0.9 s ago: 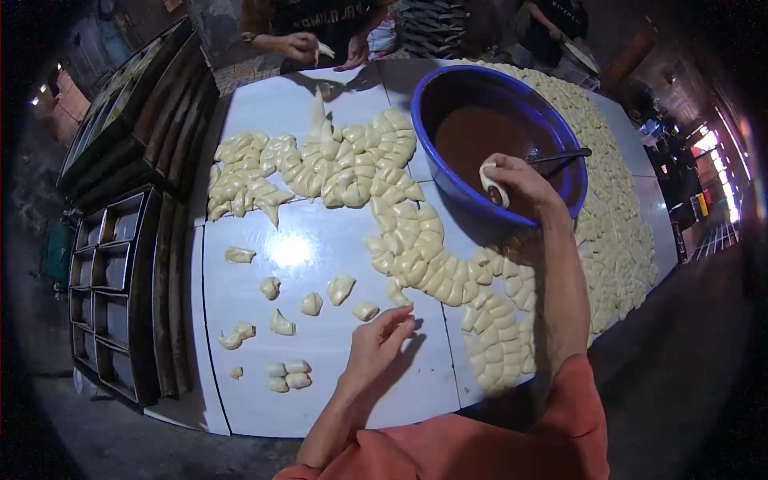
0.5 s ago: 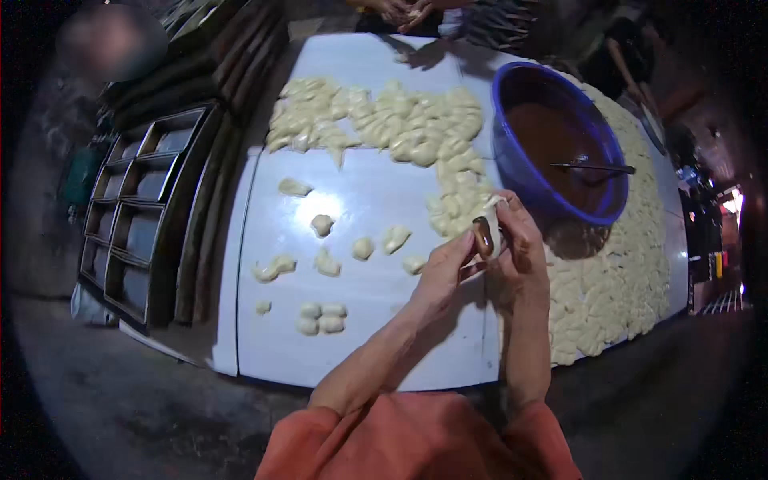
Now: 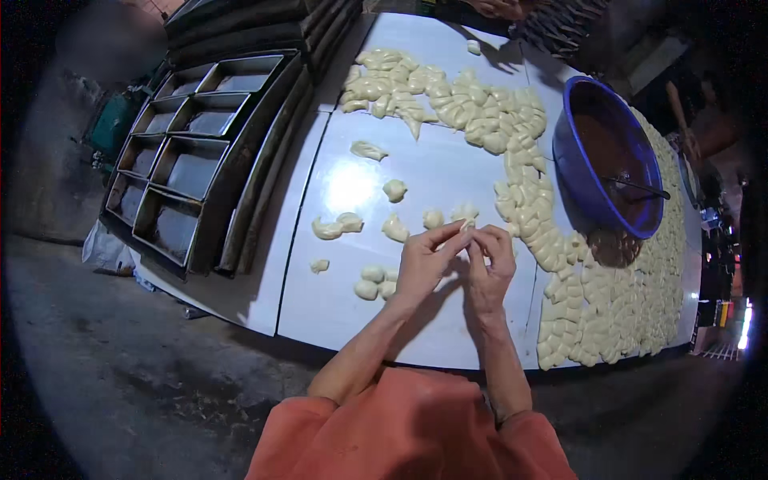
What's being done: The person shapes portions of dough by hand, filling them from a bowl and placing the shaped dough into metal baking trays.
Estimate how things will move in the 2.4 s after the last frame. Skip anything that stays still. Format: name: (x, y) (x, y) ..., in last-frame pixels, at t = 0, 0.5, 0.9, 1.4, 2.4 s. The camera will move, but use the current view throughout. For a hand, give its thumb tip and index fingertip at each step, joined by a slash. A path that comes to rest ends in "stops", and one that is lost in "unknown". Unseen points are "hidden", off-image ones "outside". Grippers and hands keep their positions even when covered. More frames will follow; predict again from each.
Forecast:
chocolate-filled dough piece: (468, 228) (448, 241) (443, 265) hidden hidden
left hand: (463, 234)/(463, 229) (447, 246)/(451, 234) (446, 269)/(453, 257) (413, 289)/(415, 271) (472, 255)/(459, 229)
right hand: (466, 244)/(471, 230) (448, 261)/(455, 238) (448, 255)/(455, 252) (421, 294)/(420, 282) (481, 261)/(479, 253)

